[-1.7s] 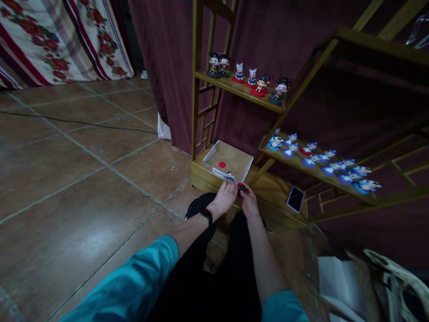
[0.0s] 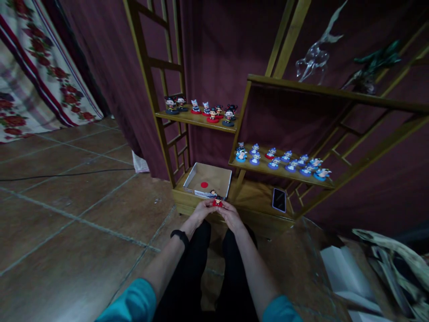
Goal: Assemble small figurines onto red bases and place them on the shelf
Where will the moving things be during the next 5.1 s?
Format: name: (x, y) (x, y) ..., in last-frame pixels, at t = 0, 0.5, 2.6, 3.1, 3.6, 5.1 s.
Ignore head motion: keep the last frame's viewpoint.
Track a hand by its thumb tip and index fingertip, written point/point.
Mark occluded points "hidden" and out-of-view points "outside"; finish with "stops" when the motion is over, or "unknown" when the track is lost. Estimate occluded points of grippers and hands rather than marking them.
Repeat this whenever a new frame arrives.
small black-haired figurine: (218, 201) (217, 201) hidden hidden (182, 106) (184, 108)
round red base: (217, 205) (216, 206) hidden hidden (183, 113) (185, 115)
small black-haired figurine: (214, 193) (214, 193) (214, 193) (214, 193) (214, 193) (212, 180)
right hand: (219, 209)/(218, 201) (220, 210)/(219, 201) (221, 204)/(219, 202) (223, 204)/(220, 202) (226, 205)/(221, 201) (222, 187)/(222, 187)

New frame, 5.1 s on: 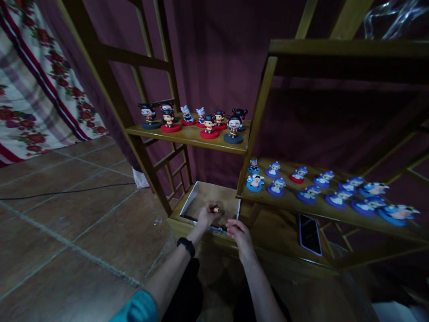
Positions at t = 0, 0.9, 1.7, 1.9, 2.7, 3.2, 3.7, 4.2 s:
small black-haired figurine: (216, 209) (229, 221) (226, 221) (226, 226) (225, 247) (226, 249) (222, 248) (222, 249)
round red base: hidden (208, 208) (213, 217) (216, 228) (220, 244) (221, 245) (219, 247) (218, 247)
left hand: (219, 215)/(218, 207) (208, 214)/(209, 207) (210, 216)/(212, 217) (211, 227)/(214, 226) (217, 242)/(219, 242) (218, 242)/(219, 243) stops
right hand: (230, 225)/(229, 222) (228, 224)/(230, 221) (228, 222)/(230, 217) (228, 227)/(230, 221) (227, 244)/(229, 236) (227, 245)/(230, 237) (225, 246)/(227, 238) (223, 247)/(225, 239)

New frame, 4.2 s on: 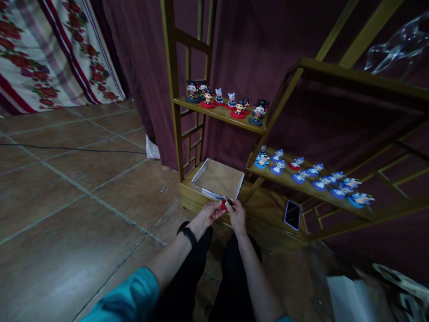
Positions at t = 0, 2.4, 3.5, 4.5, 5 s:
round red base: (223, 205) (226, 212) stops
left hand: (223, 202)/(223, 204) (227, 208)/(226, 206) (225, 210)/(224, 209) stops
right hand: (228, 205)/(229, 200) (228, 209)/(229, 209) stops

